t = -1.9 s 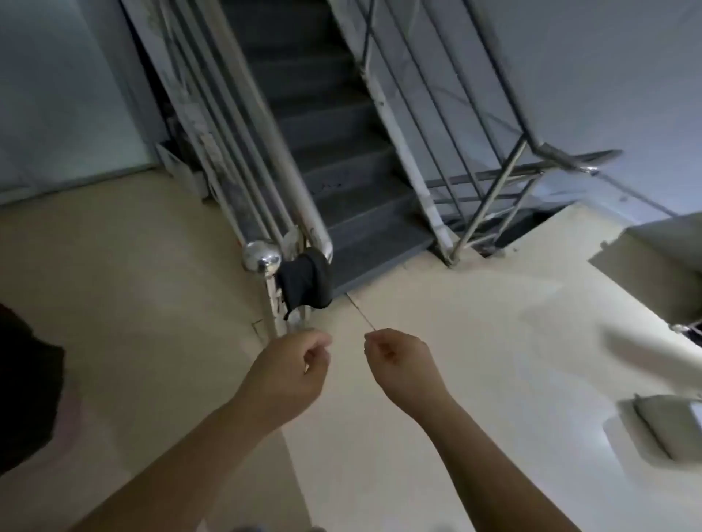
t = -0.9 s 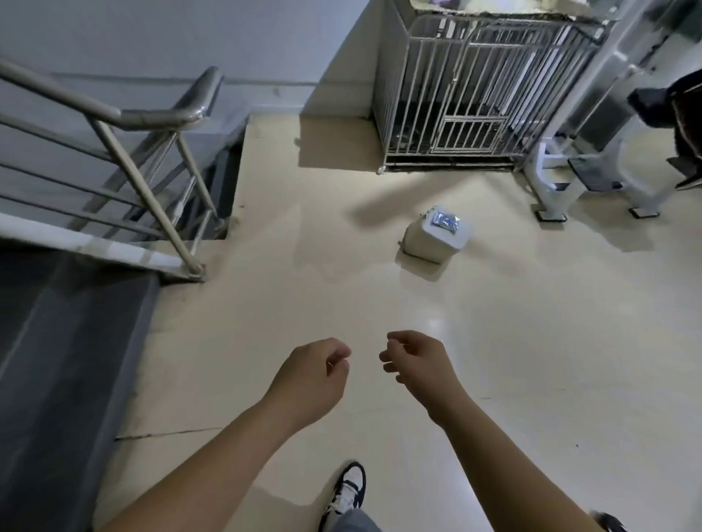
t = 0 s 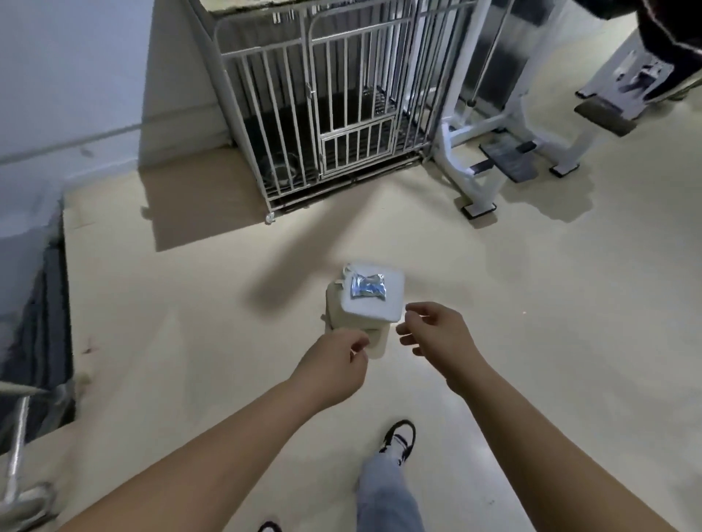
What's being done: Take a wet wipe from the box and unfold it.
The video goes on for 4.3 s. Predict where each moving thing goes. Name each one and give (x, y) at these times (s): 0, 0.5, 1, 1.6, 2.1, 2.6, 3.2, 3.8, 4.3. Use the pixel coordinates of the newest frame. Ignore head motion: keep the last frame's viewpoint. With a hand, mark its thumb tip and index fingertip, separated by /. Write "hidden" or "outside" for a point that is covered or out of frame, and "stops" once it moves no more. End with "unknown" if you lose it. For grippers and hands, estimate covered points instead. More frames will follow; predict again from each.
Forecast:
white wet wipe: hidden hidden hidden (373, 277) (361, 260) (371, 263) (332, 190) outside hidden
left hand: (361, 350)/(370, 340) (374, 277)/(376, 274) (372, 281)/(372, 278) (373, 271)/(370, 274) (362, 262)/(359, 263) (376, 272)/(375, 265) (327, 177)/(326, 191) outside unknown
right hand: (412, 317)/(405, 309) (402, 270)/(398, 266) (372, 288)/(373, 272) (371, 286)/(371, 279) (371, 287)/(374, 276) (374, 264)/(372, 265) (329, 184)/(335, 189) (169, 522)/(173, 500) unknown

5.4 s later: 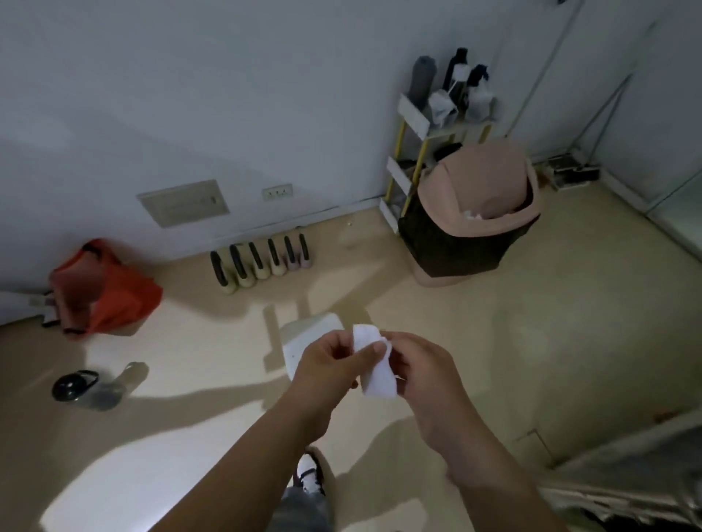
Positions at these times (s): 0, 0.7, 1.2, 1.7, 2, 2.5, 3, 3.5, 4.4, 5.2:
white wet wipe: (375, 362) (319, 156) (263, 119) (286, 194) (284, 219) (272, 231) (256, 235) (271, 228) (280, 227) (283, 220)
left hand: (385, 343)/(374, 348) (308, 149)/(312, 155) (252, 112)/(257, 113) (282, 187)/(280, 191) (279, 215)/(278, 221) (261, 227)/(265, 228) (251, 227)/(253, 225) (258, 218)/(260, 219) (282, 216)/(286, 221) (274, 210)/(278, 215)
right hand: (381, 347)/(372, 345) (322, 148)/(323, 152) (269, 116)/(270, 116) (283, 193)/(289, 190) (279, 214)/(283, 211) (269, 225)/(266, 227) (261, 220)/(266, 222) (268, 218)/(271, 219) (278, 211)/(282, 214) (290, 200)/(288, 208)

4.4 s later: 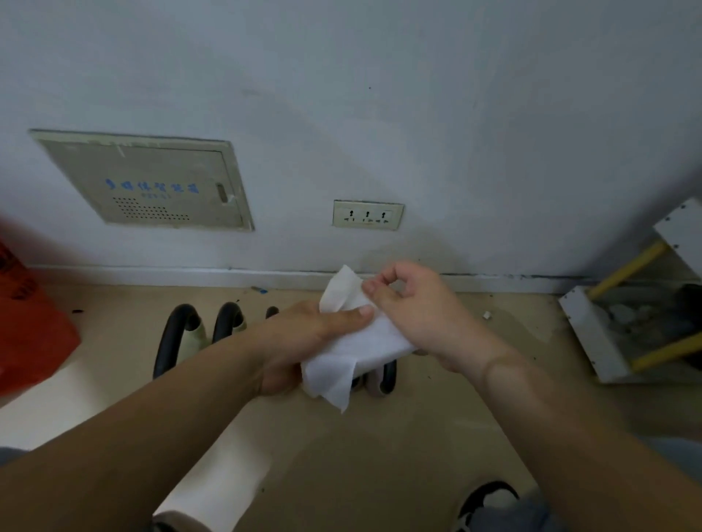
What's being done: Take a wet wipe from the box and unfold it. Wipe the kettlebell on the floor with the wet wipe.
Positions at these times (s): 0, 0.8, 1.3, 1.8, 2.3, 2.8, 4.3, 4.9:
white wet wipe: (353, 340) (369, 312) (391, 299) (402, 310) (397, 334) (365, 371) (370, 380) (412, 398)
small pink kettlebell with black handle: (383, 378) (383, 378) (383, 378) (383, 378) (383, 378) (383, 378) (390, 444) (388, 463)
left hand: (376, 311)/(379, 323) (350, 271)/(359, 291) (340, 257)/(400, 307) (416, 297)/(417, 288) (388, 303)/(408, 314) (347, 332)/(352, 344) (385, 392)/(374, 384) (403, 407)/(395, 409)
right hand: (364, 279)/(372, 293) (419, 253)/(399, 276) (421, 232)/(392, 250) (433, 244)/(436, 268) (419, 259)/(431, 293) (434, 321)/(434, 345) (401, 427)/(397, 440) (398, 448)/(393, 436)

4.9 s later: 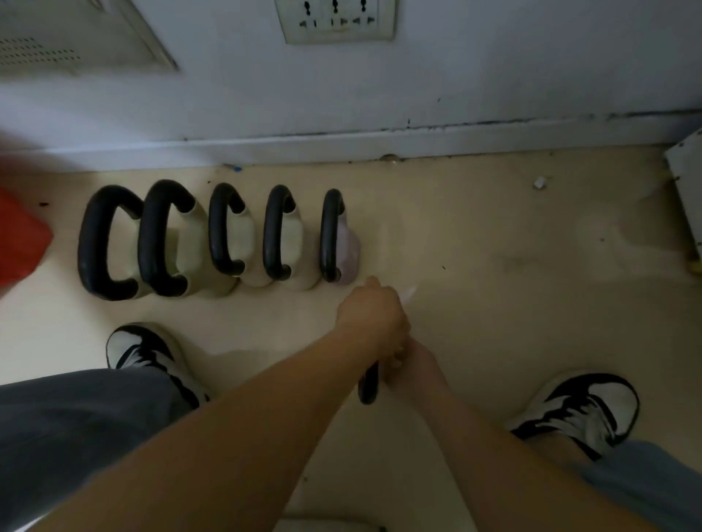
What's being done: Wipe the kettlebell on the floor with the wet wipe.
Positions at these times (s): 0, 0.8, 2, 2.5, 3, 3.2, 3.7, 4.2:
white wet wipe: (407, 296) (394, 295) hidden hidden (368, 350) (391, 331) (320, 316) (336, 414)
small pink kettlebell with black handle: (373, 367) (373, 375) (369, 354) (371, 346) (372, 336) (373, 345) stops
left hand: (393, 306)/(384, 309) (391, 311)/(391, 295) (385, 284)/(387, 298) unknown
right hand: (387, 352)/(385, 337) (385, 356)/(379, 348) (380, 353)/(375, 330) (372, 355)/(368, 327) (371, 353)/(367, 333) (380, 356)/(381, 363) (381, 360)/(374, 324) (381, 359)/(383, 320)

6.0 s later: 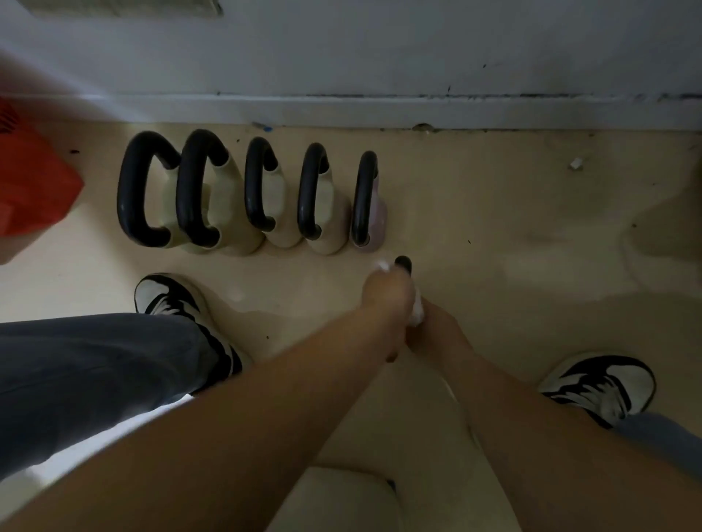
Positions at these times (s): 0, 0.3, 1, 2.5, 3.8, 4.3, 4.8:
white wet wipe: (412, 305) (382, 321) hidden (381, 333) (380, 320) (420, 352) (374, 258)
small pink kettlebell with black handle: hidden (396, 305) (392, 321) (395, 304) stops
left hand: (390, 271)/(401, 280) (386, 326)/(392, 313) (426, 269)/(412, 276) (381, 386)/(405, 366) (385, 317)/(392, 312) (394, 340)/(402, 326) (380, 253)/(382, 263)

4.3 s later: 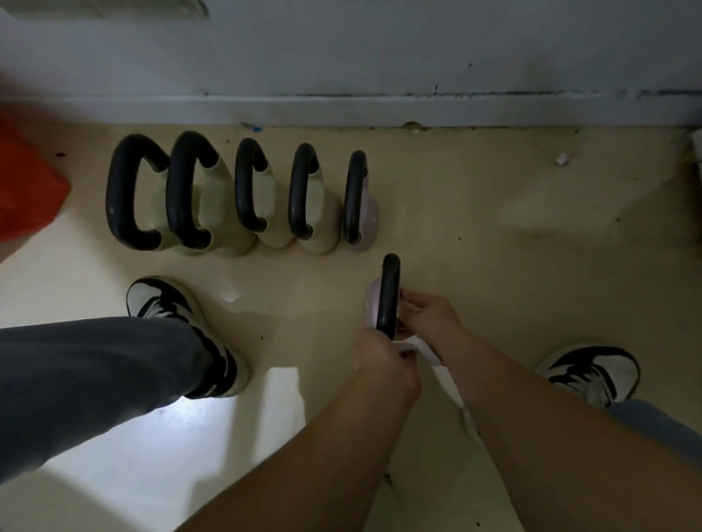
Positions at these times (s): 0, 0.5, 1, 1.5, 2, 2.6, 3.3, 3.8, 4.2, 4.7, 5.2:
white wet wipe: (412, 348) (365, 257) (387, 257) (395, 260) (386, 243) (363, 344) (355, 358) (352, 319) (371, 294) (377, 281) (385, 283)
small pink kettlebell with black handle: (386, 304) (387, 306) (388, 314) (388, 322) (391, 328) (388, 318) (383, 324) (385, 325) (376, 332) stops
left hand: (387, 337)/(394, 323) (370, 252)/(373, 261) (393, 250)/(403, 265) (404, 286)/(405, 250) (400, 315)/(404, 285) (316, 401)/(336, 378) (343, 323)/(366, 332) (339, 282)/(361, 291) (370, 276)/(380, 257) (380, 279)/(386, 267) (359, 293)/(370, 279)
right hand: (391, 299)/(387, 299) (390, 295)/(390, 293) (401, 309)/(391, 308) (407, 296)/(396, 311) (426, 289)/(404, 306) (403, 312)/(395, 318) (406, 279)/(387, 313) (397, 277)/(399, 321) (389, 280)/(386, 280) (403, 252)/(402, 258) (384, 261)/(388, 266)

